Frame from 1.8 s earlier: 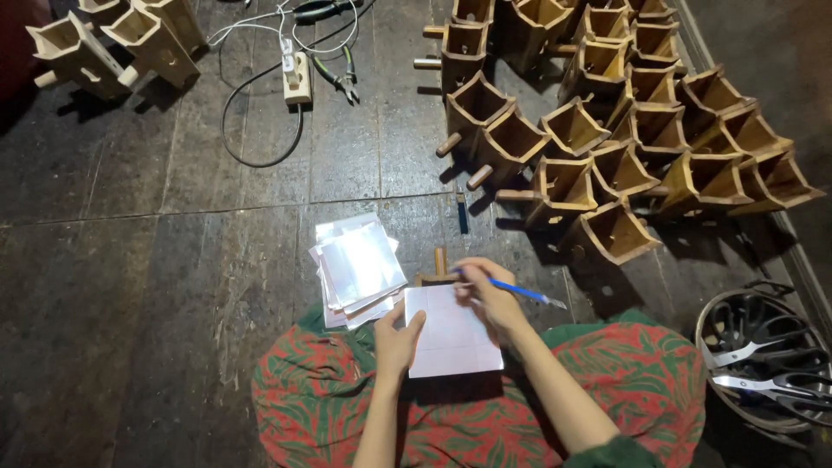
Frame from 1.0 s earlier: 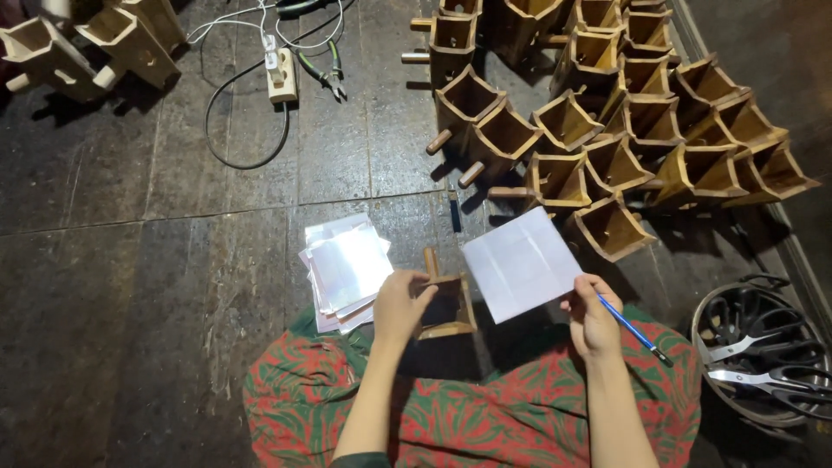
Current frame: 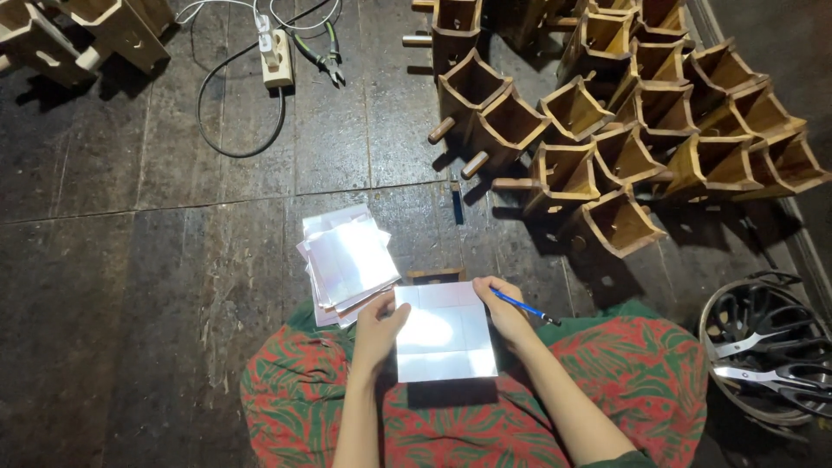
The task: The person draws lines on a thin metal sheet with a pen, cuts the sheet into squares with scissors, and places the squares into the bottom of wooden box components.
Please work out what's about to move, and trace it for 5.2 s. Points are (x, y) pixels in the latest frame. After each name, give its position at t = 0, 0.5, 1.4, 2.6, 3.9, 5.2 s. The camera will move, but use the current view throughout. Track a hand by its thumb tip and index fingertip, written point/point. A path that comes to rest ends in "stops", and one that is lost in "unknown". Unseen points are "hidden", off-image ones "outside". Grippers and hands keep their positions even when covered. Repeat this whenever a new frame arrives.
blue pen: (520, 304) (514, 307) (503, 319) (441, 314) (507, 315) (505, 302)
right hand: (476, 276)/(475, 289) (472, 276)/(472, 290) (466, 293)/(470, 290) (414, 295)/(418, 291) (505, 300)/(500, 265) (724, 359)/(720, 330)

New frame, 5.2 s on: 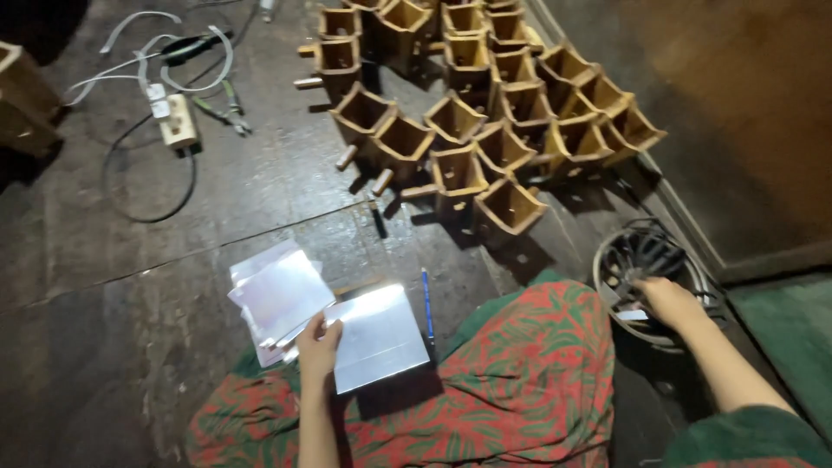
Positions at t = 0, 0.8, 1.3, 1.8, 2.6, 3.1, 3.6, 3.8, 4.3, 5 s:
thin metal sheet with drawn lines: (377, 338) (384, 342) (362, 328) (330, 301) (329, 309) (332, 311) (340, 304) (342, 306) (353, 312) (358, 291)
black-handled scissors: hidden (552, 263) (456, 312) (444, 341) (412, 380) (414, 378) stops
left hand: (338, 322)/(337, 313) (347, 339)/(340, 346) (342, 361)/(336, 334) (330, 344)/(338, 380) (346, 352)/(353, 351) (353, 353)/(362, 378) (359, 349)/(371, 356) (360, 353)/(371, 351) (370, 354)/(382, 358) (380, 340)/(382, 351)
right hand: (637, 308)/(629, 283) (577, 243)/(567, 225) (461, 329)/(448, 280) (430, 342)/(431, 325) (410, 409)/(399, 375) (413, 405)/(401, 375) (417, 401)/(402, 373) (420, 401)/(407, 374) (416, 395)/(402, 362) (403, 389)/(394, 364)

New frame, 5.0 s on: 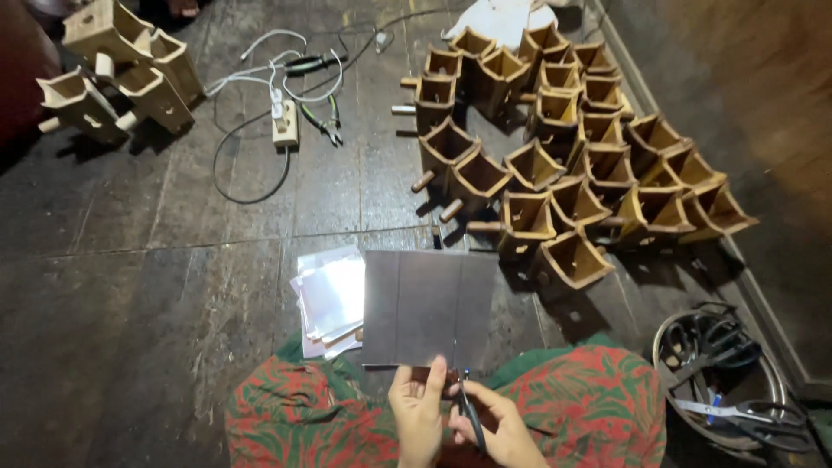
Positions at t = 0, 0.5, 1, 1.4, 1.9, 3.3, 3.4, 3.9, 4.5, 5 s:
thin metal sheet with drawn lines: (428, 309) (407, 283) (446, 293) (446, 295) (447, 299) (479, 325) (478, 325) (474, 325) (426, 300) (402, 290)
black-handled scissors: (467, 406) (474, 397) (474, 405) (474, 404) (473, 403) (483, 398) (482, 399) (482, 402) (456, 404) (491, 378)
left hand: (440, 362)/(439, 373) (394, 334)/(397, 345) (432, 355)/(416, 351) (430, 356)/(413, 358) (432, 359)/(423, 346) (461, 372)/(463, 371) (461, 373)/(461, 373) (449, 370)/(447, 381) (407, 343)/(411, 361) (393, 337)/(394, 340)
right hand: (452, 417)/(445, 390) (466, 418)/(459, 398) (468, 431)/(458, 397) (468, 430)/(456, 397) (469, 434)/(461, 396) (477, 418)/(472, 402) (476, 416)/(468, 400) (476, 420)/(463, 395) (452, 430)/(451, 403) (485, 393)/(481, 375)

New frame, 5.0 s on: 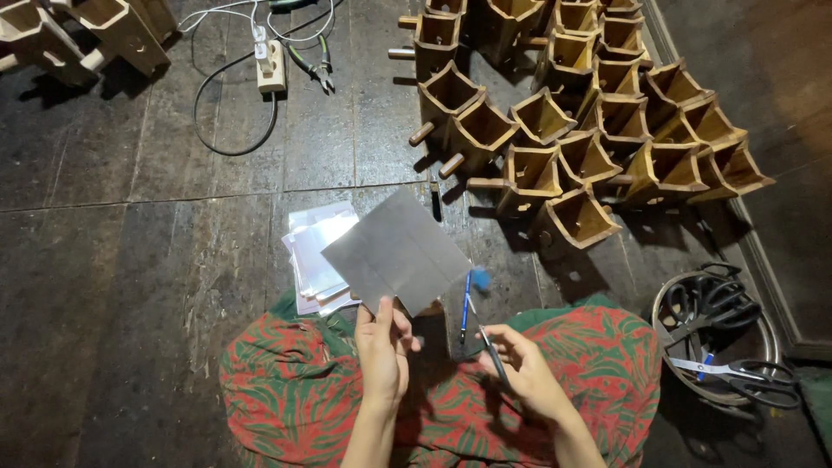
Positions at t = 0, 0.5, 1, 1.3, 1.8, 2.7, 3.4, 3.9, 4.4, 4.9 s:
thin metal sheet with drawn lines: (397, 254) (398, 269) (393, 278) (398, 276) (396, 279) (417, 280) (443, 272) (447, 274) (449, 274) (454, 280)
black-handled scissors: (486, 342) (468, 361) (467, 368) (462, 363) (462, 363) (467, 372) (464, 372) stops
small blue-backed metal square: (480, 278) (507, 260) stops
left hand: (387, 301)/(389, 304) (411, 315)/(410, 309) (421, 312)/(421, 331) (422, 310)/(424, 325) (421, 315)/(425, 324) (439, 324)/(428, 312) (423, 322)/(430, 321) (425, 326)/(427, 327) (426, 325)/(429, 327) (430, 329)/(429, 336)
right hand: (479, 357)/(476, 339) (462, 379)/(459, 347) (459, 386)/(449, 366) (456, 385)/(449, 359) (458, 389)/(448, 361) (458, 389)/(446, 355) (460, 394)/(445, 370) (456, 398)/(442, 377) (458, 396)/(443, 371) (458, 395)/(445, 364)

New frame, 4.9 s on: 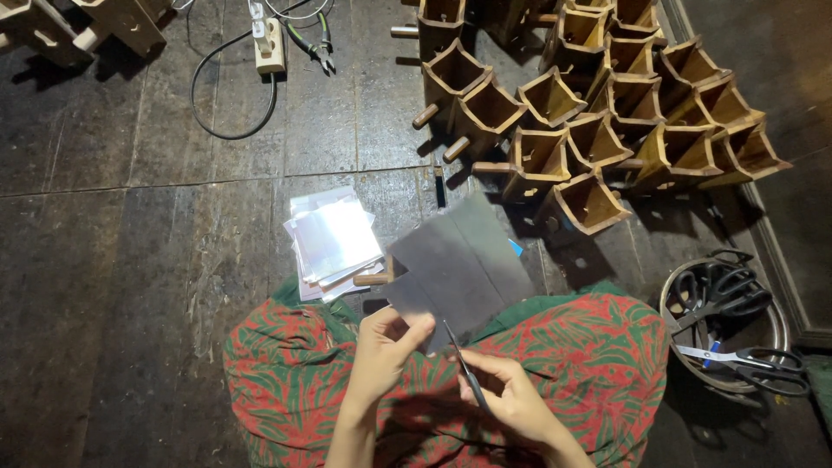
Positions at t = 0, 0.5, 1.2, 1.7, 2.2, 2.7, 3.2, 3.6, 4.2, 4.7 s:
thin metal sheet with drawn lines: (458, 270) (470, 276) (403, 243) (428, 260) (405, 269) (407, 272) (407, 272) (424, 277) (395, 269) (436, 265)
black-handled scissors: (463, 364) (466, 366) (487, 359) (490, 350) (473, 355) (467, 354) (466, 355) (472, 353) (475, 363) (467, 355)
small silver metal square: hidden (436, 345) (457, 297) (484, 291) stops
left hand: (432, 321)/(432, 327) (436, 327)/(441, 328) (406, 291)/(419, 294) (403, 299)/(404, 300) (422, 303)/(426, 300) (428, 307)/(428, 323) (427, 310)/(430, 313) (441, 315)/(441, 330) (414, 302)/(413, 313) (424, 311)/(427, 314)
right hand: (461, 386)/(448, 355) (463, 387)/(456, 353) (478, 364)/(472, 335) (482, 360)/(470, 335) (471, 379)/(452, 352) (461, 378)/(447, 355) (460, 377)/(448, 354) (463, 372)/(449, 342) (473, 384)/(460, 352) (462, 381)/(451, 352)

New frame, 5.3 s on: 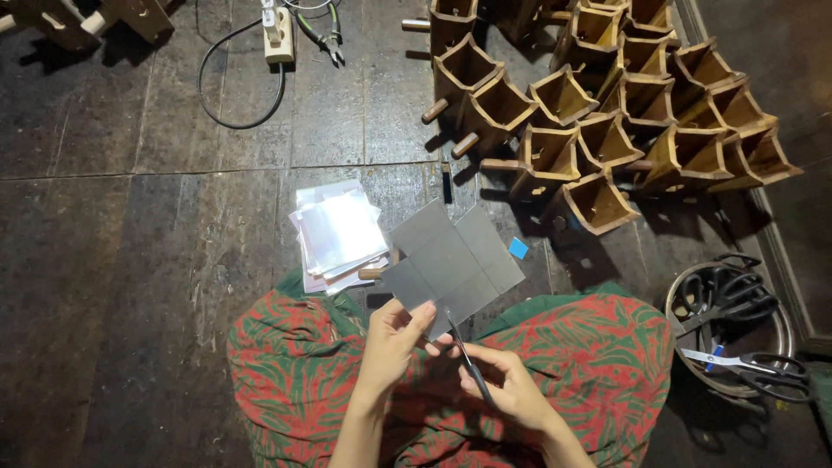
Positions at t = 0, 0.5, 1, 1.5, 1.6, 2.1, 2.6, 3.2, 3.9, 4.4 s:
thin metal sheet with drawn lines: (450, 266) (451, 270) (453, 272) (464, 279) (465, 276) (441, 254) (441, 253) (424, 252) (403, 274) (410, 275)
black-handled scissors: (468, 359) (466, 360) (464, 357) (472, 360) (471, 358) (471, 361) (473, 356) (509, 340) (475, 358) (472, 358)
small blue metal square with white print: hidden hidden hidden (448, 338) (445, 337) (438, 307) (443, 307) (494, 275) (525, 243) (525, 243)
left hand: (433, 307)/(432, 317) (431, 311)/(418, 327) (431, 312)/(433, 323) (445, 321)/(440, 336) (443, 321)/(447, 326) (425, 293)/(403, 325) (429, 293)/(429, 309) (404, 289)/(409, 305) (430, 301)/(429, 300) (440, 308)/(442, 310)
right hand: (461, 380)/(449, 354) (461, 383)/(454, 346) (460, 384)/(452, 346) (463, 380)/(448, 355) (464, 381)/(459, 349) (465, 380)/(455, 353) (469, 380)/(461, 352) (499, 352)/(489, 329) (465, 373)/(455, 351) (465, 377)/(454, 350)

